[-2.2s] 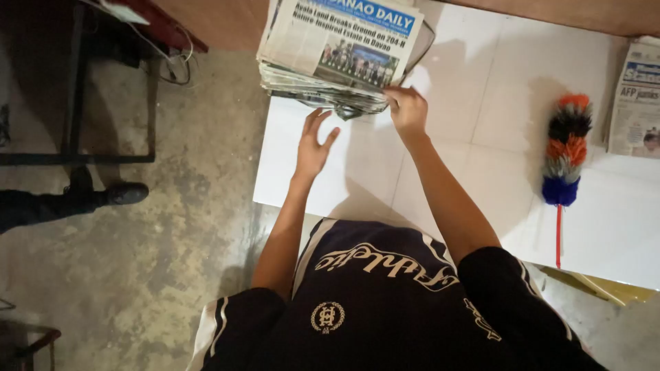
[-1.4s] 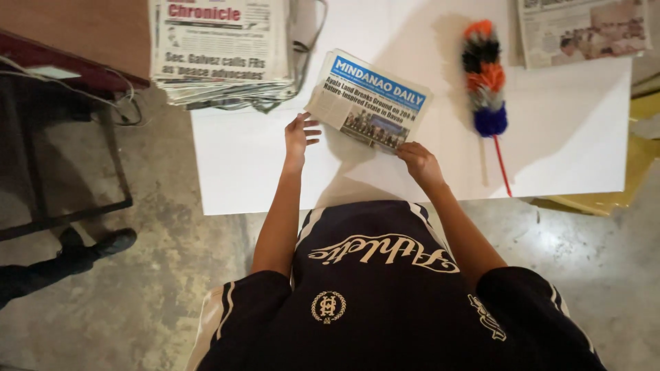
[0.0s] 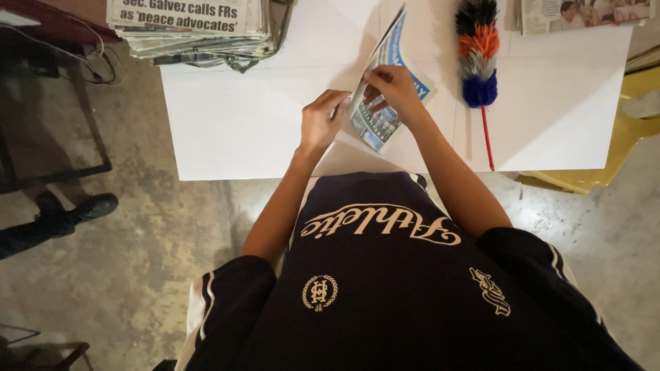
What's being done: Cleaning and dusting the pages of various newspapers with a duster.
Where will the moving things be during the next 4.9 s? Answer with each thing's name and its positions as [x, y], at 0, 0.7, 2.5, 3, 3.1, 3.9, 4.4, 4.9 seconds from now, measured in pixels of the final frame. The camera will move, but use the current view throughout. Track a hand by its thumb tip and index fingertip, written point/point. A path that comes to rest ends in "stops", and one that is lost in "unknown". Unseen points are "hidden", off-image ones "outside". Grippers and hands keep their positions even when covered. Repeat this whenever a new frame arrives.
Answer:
Mindanao Daily newspaper: [386, 88] [371, 89] [380, 65] [411, 35] [413, 33] [357, 42] [369, 49] [379, 58]
multicolored duster with red handle: [478, 64] [478, 64] [478, 64] [478, 64] [478, 64] [485, 78] [371, 54] [391, 65]
left hand: [344, 100]/[348, 92] [342, 94]/[348, 88] [352, 76]/[346, 55] [351, 83]/[354, 58] [376, 86]/[367, 57] [320, 71]/[284, 44] [348, 121]/[336, 84] [338, 118]/[332, 81]

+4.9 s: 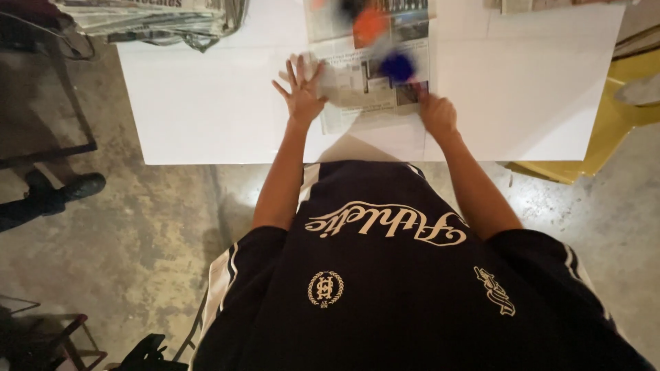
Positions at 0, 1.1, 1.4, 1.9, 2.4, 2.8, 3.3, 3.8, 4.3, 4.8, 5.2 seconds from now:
Mindanao Daily newspaper: [371, 39] [340, 20] [358, 30] [356, 31] [343, 34] [347, 35] [347, 38] [343, 41] [343, 45] [340, 51] [291, 60]
multicolored duster with red handle: [384, 47] [473, 65] [337, 56] [393, 9] [413, 27] [440, 32] [418, 35] [416, 41] [414, 44] [417, 43] [373, 48]
left hand: [327, 103]/[321, 64] [318, 82]/[303, 53] [310, 84]/[312, 56] [301, 92]/[317, 69] [360, 118]/[357, 108] [358, 106]/[357, 105] [371, 128]/[369, 122] [362, 117]/[368, 112] [364, 110]/[363, 106] [280, 61]/[273, 55] [215, 80]/[220, 74]
right hand: [417, 102]/[424, 107] [459, 129]/[459, 137] [412, 99]/[414, 105] [428, 76]/[431, 88] [434, 102]/[427, 118] [435, 106]/[428, 118] [403, 102]/[407, 99] [398, 104]/[400, 107] [402, 98]/[399, 104] [429, 88]/[415, 96] [395, 96]/[391, 102]

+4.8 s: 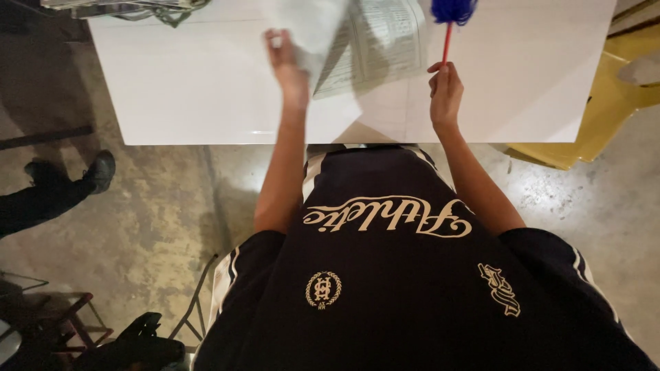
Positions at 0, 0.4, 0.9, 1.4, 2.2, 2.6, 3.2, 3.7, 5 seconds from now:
Mindanao Daily newspaper: [351, 26] [299, 36] [321, 32] [336, 28] [342, 19] [350, 17] [350, 14] [348, 14] outside
multicolored duster with red handle: [453, 5] [406, 8] [419, 17] [461, 4] [385, 18] [332, 47] [316, 10] outside outside
left hand: [287, 37]/[280, 30] [218, 58]/[224, 51] [211, 87]/[213, 84] [238, 101]/[240, 104] [253, 101]/[255, 104] [258, 100]/[261, 100] [265, 101]/[269, 104] [259, 103]/[263, 103] [397, 94]/[401, 84]
right hand: [446, 65]/[430, 75] [408, 75]/[403, 81] [441, 95]/[440, 102] [451, 77]/[444, 84] [428, 96]/[426, 101] [393, 99]/[397, 96] [371, 60]/[375, 56] [448, 67]/[448, 72] [464, 79]/[455, 96]

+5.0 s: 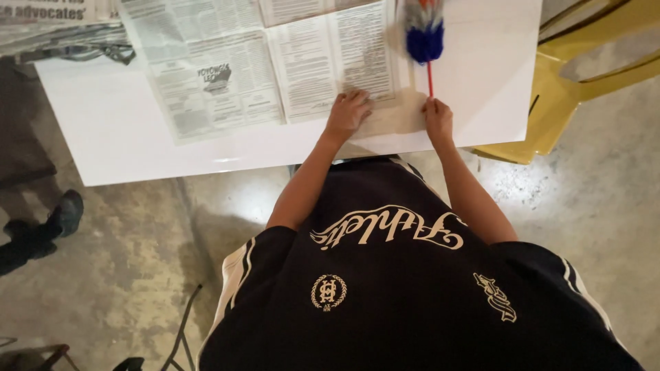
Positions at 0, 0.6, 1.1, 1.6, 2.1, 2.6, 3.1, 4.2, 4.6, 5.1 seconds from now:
Mindanao Daily newspaper: [266, 33] [262, 32] [264, 32] [265, 40] [286, 57] [299, 59] [308, 62] [313, 53] [315, 48] [323, 51]
multicolored duster with red handle: [424, 18] [410, 15] [404, 12] [421, 16] [327, 43] [397, 25] [367, 51] [359, 27] [324, 21] [350, 15]
left hand: [369, 115]/[373, 104] [366, 114]/[367, 106] [376, 103]/[375, 98] [312, 69]/[310, 63] [195, 114]/[196, 113] [178, 126]/[179, 126] [189, 128]/[190, 128] [204, 121]/[195, 114] [215, 122]/[204, 116] [220, 122]/[209, 114]
right hand: [431, 96]/[425, 112] [403, 100]/[399, 106] [380, 90]/[390, 102] [389, 86]/[398, 97] [386, 103]/[384, 111] [430, 93]/[431, 99] [408, 112]/[408, 113] [395, 100]/[397, 105] [366, 81]/[369, 84] [355, 61]/[356, 69]

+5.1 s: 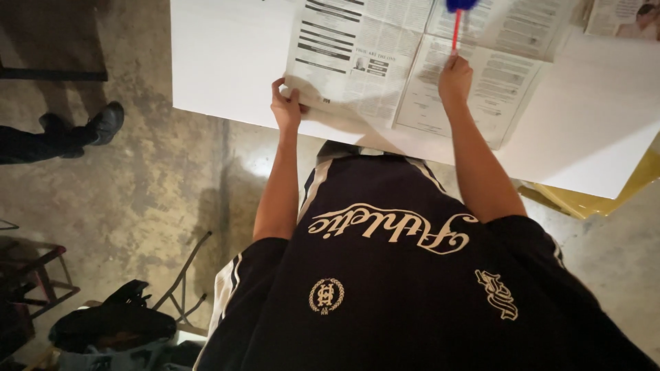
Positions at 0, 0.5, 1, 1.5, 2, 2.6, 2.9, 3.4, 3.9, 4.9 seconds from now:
Mindanao Daily newspaper: [423, 37] [408, 27] [392, 20] [382, 17] [372, 15] [368, 18] [366, 18] [371, 15] [386, 33] [411, 53]
multicolored duster with red handle: [461, 3] [418, 59] [525, 53] [505, 61] [548, 24] [528, 23] [532, 22] [543, 26] [597, 47] [403, 54]
left hand: [294, 89]/[285, 79] [282, 90]/[266, 68] [351, 81]/[347, 55] [340, 78]/[344, 50] [438, 124]/[445, 111] [446, 119]/[450, 108] [448, 120]/[453, 103] [442, 94]/[445, 89] [285, 60]/[285, 64] [280, 97]/[285, 97]
right hand: [449, 55]/[447, 63] [489, 101]/[490, 105] [503, 140]/[500, 142] [526, 138]/[519, 145] [488, 109]/[485, 119] [466, 110]/[459, 114] [467, 109]/[464, 107] [470, 103]/[476, 120] [502, 114]/[505, 125] [465, 116]/[464, 114]

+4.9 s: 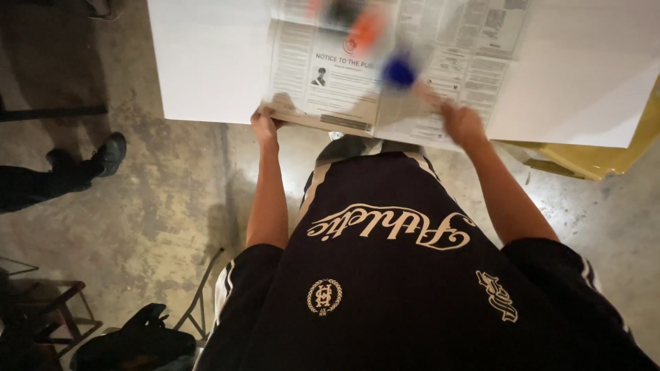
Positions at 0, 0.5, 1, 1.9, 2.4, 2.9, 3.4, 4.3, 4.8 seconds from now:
Mindanao Daily newspaper: [390, 49] [400, 46] [407, 45] [390, 43] [366, 31] [332, 22] [315, 21] [313, 28] [330, 41]
multicolored duster with red handle: [382, 52] [390, 37] [429, 7] [462, 18] [396, 97] [447, 46] [474, 11] [477, 11] outside
left hand: [266, 106]/[271, 106] [277, 103]/[285, 104] [281, 105]/[289, 106] [310, 100]/[305, 80] [334, 99]/[326, 71] [312, 86]/[310, 62] [389, 108]/[389, 88] [377, 93]/[378, 84] [332, 76]/[334, 80]
right hand: [450, 105]/[450, 103] [450, 94]/[452, 96] [442, 61]/[447, 73] [472, 104]/[472, 104] [472, 127]/[475, 134] [485, 117]/[485, 126] [434, 102]/[437, 109] [424, 90]/[426, 92] [431, 67]/[419, 79]

